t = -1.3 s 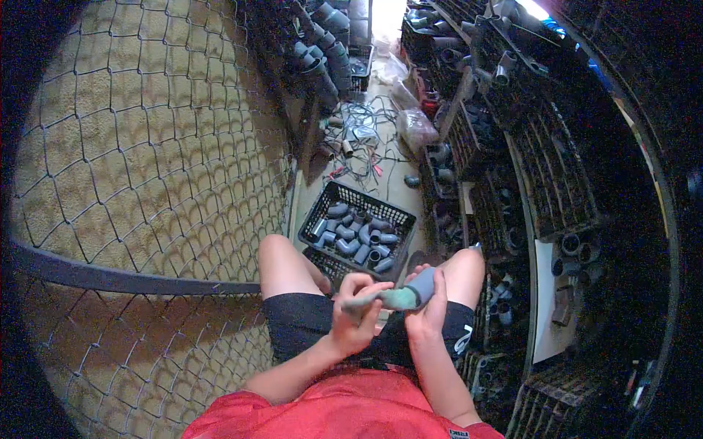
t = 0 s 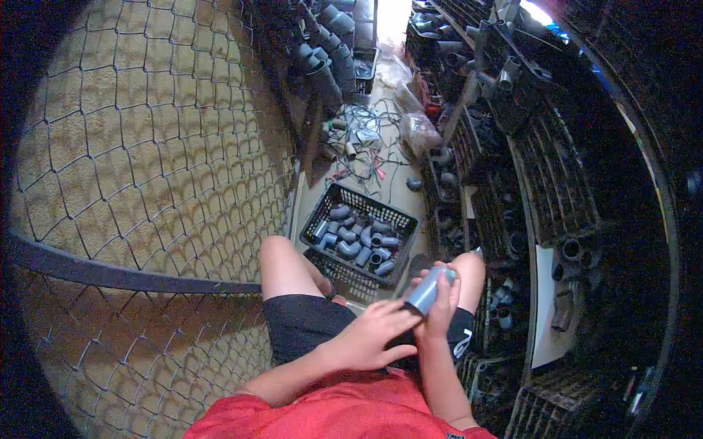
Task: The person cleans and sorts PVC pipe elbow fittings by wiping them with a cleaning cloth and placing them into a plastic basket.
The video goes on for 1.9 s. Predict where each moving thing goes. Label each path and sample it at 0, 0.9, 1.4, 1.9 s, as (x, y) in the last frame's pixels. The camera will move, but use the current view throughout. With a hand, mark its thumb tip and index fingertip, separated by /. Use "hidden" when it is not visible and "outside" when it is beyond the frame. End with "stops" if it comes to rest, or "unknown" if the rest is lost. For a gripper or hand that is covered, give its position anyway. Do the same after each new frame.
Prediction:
gray PVC pipe fitting: (427, 291) (395, 316) stops
left hand: (412, 347)/(415, 318) (390, 330)/(413, 292) (392, 338)/(414, 303) (383, 310)/(393, 295)
right hand: (442, 275)/(445, 265) (399, 310)/(391, 283) (398, 321)/(396, 288) (386, 328)/(395, 295)

